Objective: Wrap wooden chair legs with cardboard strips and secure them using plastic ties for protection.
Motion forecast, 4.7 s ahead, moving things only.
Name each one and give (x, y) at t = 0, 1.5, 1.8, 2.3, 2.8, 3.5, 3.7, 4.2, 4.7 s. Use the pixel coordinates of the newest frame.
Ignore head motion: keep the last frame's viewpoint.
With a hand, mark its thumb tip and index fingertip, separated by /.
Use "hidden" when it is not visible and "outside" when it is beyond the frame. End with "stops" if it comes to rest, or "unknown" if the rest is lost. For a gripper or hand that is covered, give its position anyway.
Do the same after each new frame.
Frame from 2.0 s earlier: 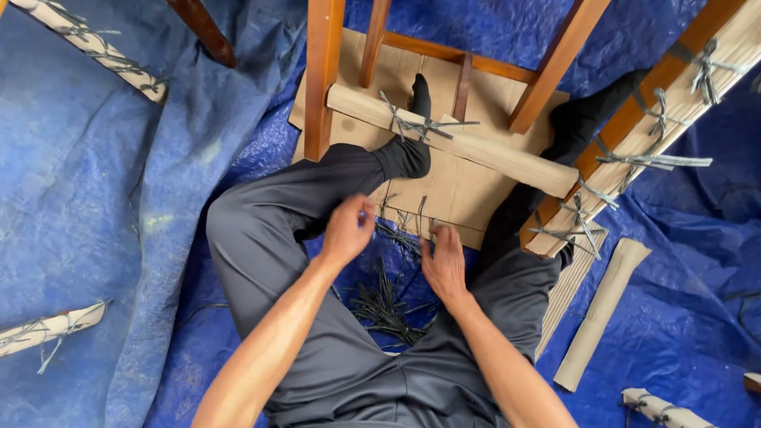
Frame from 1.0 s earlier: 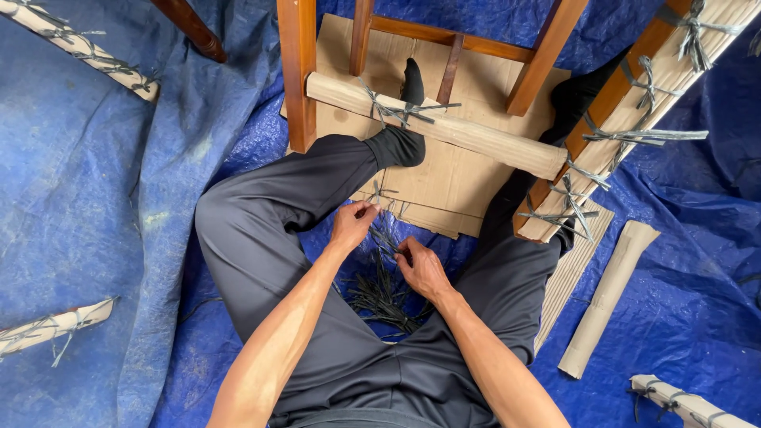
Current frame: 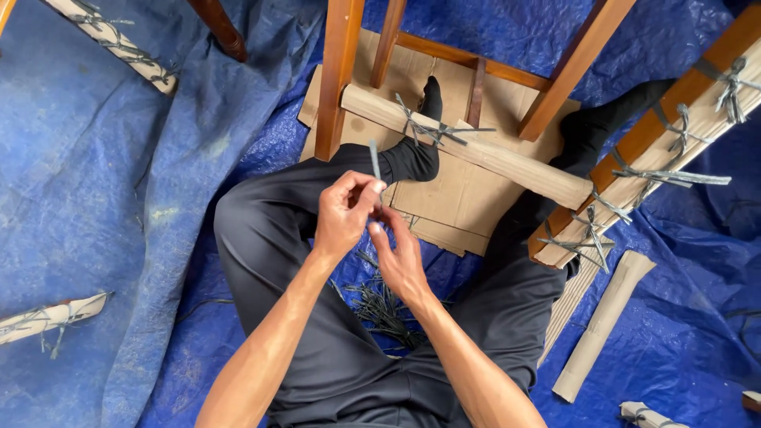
grey plastic tie: (377, 178) (386, 114) (372, 111) (387, 100) (407, 107) (382, 131) (383, 124) (380, 119) (390, 110)
left hand: (379, 186)/(379, 191) (398, 97)/(401, 91) (383, 90)/(383, 85) (376, 123)/(376, 114) (387, 117)/(385, 112) (380, 113)/(380, 110) (379, 134)/(370, 133) (379, 120)/(371, 138) (366, 132)/(360, 135)
right hand: (371, 229)/(379, 202) (390, 134)/(375, 146) (370, 143)/(360, 152) (403, 53)/(408, 82) (442, 48)/(447, 48) (377, 153)/(369, 160) (349, 179)/(353, 177) (386, 131)/(383, 119) (394, 84)/(392, 91)

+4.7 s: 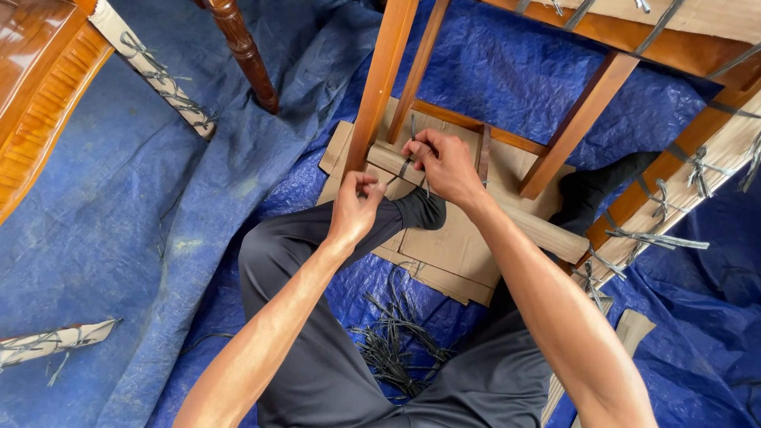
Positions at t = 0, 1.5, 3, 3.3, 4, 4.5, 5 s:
small bunch of grey plastic ties: (415, 331) (415, 331) (415, 331) (415, 331) (415, 331) (415, 331) (429, 310)
left hand: (383, 184)/(376, 185) (403, 161)/(405, 160) (398, 158)/(393, 163) (406, 162)/(402, 155) (400, 157)/(403, 148) (394, 157)/(393, 150) (387, 279)/(387, 272)
right hand: (411, 144)/(409, 150) (419, 164)/(415, 156) (406, 154)/(409, 165) (410, 162)/(413, 160) (416, 160)/(419, 153) (426, 198)/(425, 189) (401, 325)/(426, 304)

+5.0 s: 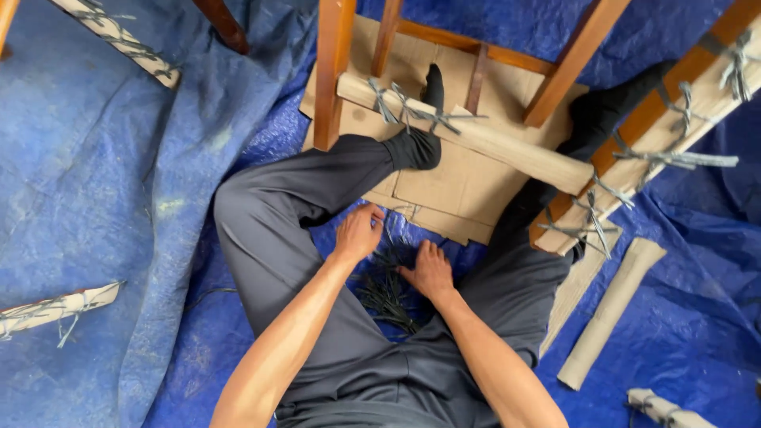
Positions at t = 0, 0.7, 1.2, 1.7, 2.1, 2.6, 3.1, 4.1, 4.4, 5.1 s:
grey plastic tie: hidden hidden hidden hidden hidden (392, 211) (345, 144) (371, 203) (381, 209) (488, 167)
large bundle of grey plastic ties: (383, 295) (383, 295) (383, 295) (402, 260) (413, 246) (408, 246) (396, 272) (388, 265) stops
small bunch of grey plastic ties: (418, 248) (438, 230) (452, 216) stops
left hand: (379, 221)/(378, 215) (368, 222)/(369, 220) (384, 265)/(379, 258) (384, 216)/(380, 216) (395, 208)/(394, 206) (392, 203)/(391, 205) (323, 120)/(324, 127) (359, 205)/(373, 215) (352, 181)/(363, 195) (421, 159)/(422, 152)
right hand: (399, 267)/(424, 244) (436, 226)/(437, 231) (402, 255)/(416, 257) (398, 269)/(410, 266) (409, 251)/(422, 253) (401, 255)/(415, 255) (406, 287)/(418, 282) (388, 228)/(375, 240) (392, 240)/(382, 248) (484, 181)/(477, 171)

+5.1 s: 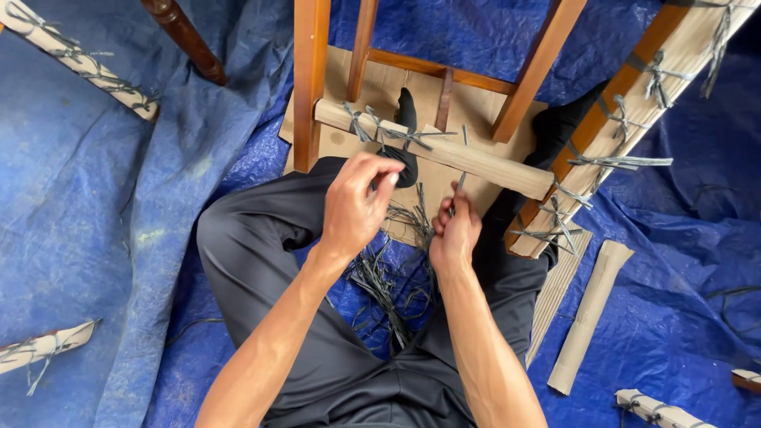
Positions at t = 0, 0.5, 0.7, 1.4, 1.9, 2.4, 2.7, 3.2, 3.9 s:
grey plastic tie: (460, 181) (454, 115) (471, 117) (471, 138) (466, 141) (462, 133) (453, 135) (446, 147) (442, 145)
left hand: (394, 174)/(395, 168) (471, 143)/(445, 133) (476, 132)/(462, 127) (454, 165)/(458, 152) (458, 148)/(449, 144) (460, 138)/(452, 130) (462, 139)/(452, 131) (437, 159)/(433, 165) (441, 156)/(438, 167)
right hand: (457, 193)/(450, 184) (451, 152)/(450, 153) (449, 152)/(445, 153) (499, 114)/(482, 125) (531, 84)/(515, 80) (442, 182)/(455, 168) (445, 163)/(436, 157) (419, 193)/(422, 191) (465, 160)/(447, 137)

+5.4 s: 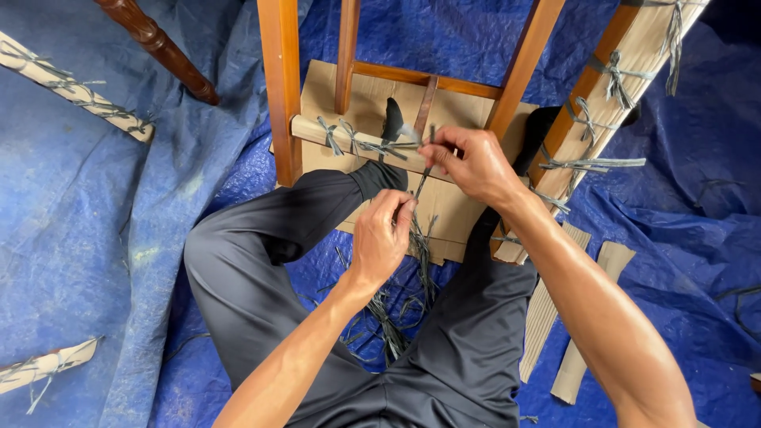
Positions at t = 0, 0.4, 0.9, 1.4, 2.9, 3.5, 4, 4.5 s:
grey plastic tie: (424, 175) (421, 163) (415, 153) (422, 168) (429, 156) (428, 154) (435, 158) (438, 167)
left hand: (410, 201)/(411, 202) (422, 165)/(412, 168) (412, 174)/(401, 171) (405, 165)/(411, 155) (409, 178)/(411, 191) (418, 176)/(413, 179) (427, 153)/(428, 148) (426, 159)/(422, 153)
right hand: (427, 149)/(426, 154) (433, 177)/(430, 173) (413, 162)/(426, 167) (420, 166)/(424, 163) (436, 139)/(450, 138) (429, 181)/(426, 173) (437, 171)/(440, 167) (439, 166)/(443, 169)

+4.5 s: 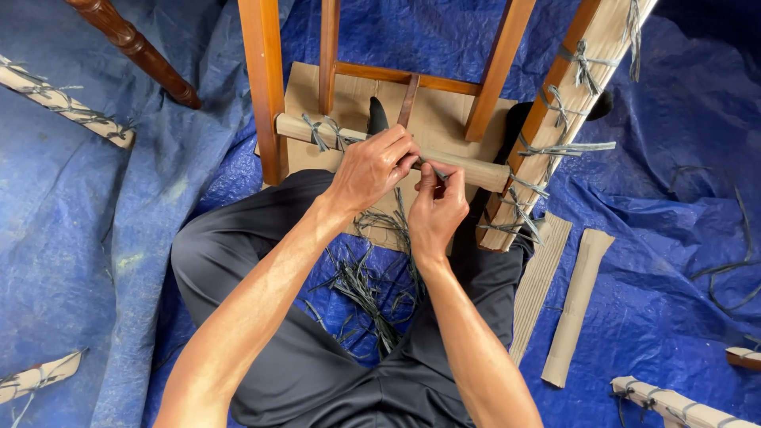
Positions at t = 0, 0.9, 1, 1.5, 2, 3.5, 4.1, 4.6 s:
large bundle of grey plastic ties: (361, 295) (361, 295) (361, 295) (361, 295) (361, 295) (361, 288) (391, 256) (373, 260)
left hand: (412, 158)/(409, 153) (412, 164)/(411, 157) (412, 164)/(410, 157) (409, 168)/(406, 161) (408, 165)/(406, 157) (341, 244)/(338, 244) (333, 235)/(332, 235) (359, 232)/(355, 227)
right hand: (425, 164)/(430, 167) (414, 168)/(416, 161) (417, 168)/(416, 163) (420, 170)/(414, 165) (425, 177)/(424, 174) (358, 296)/(379, 287) (390, 252)/(389, 254) (373, 263)/(379, 267)

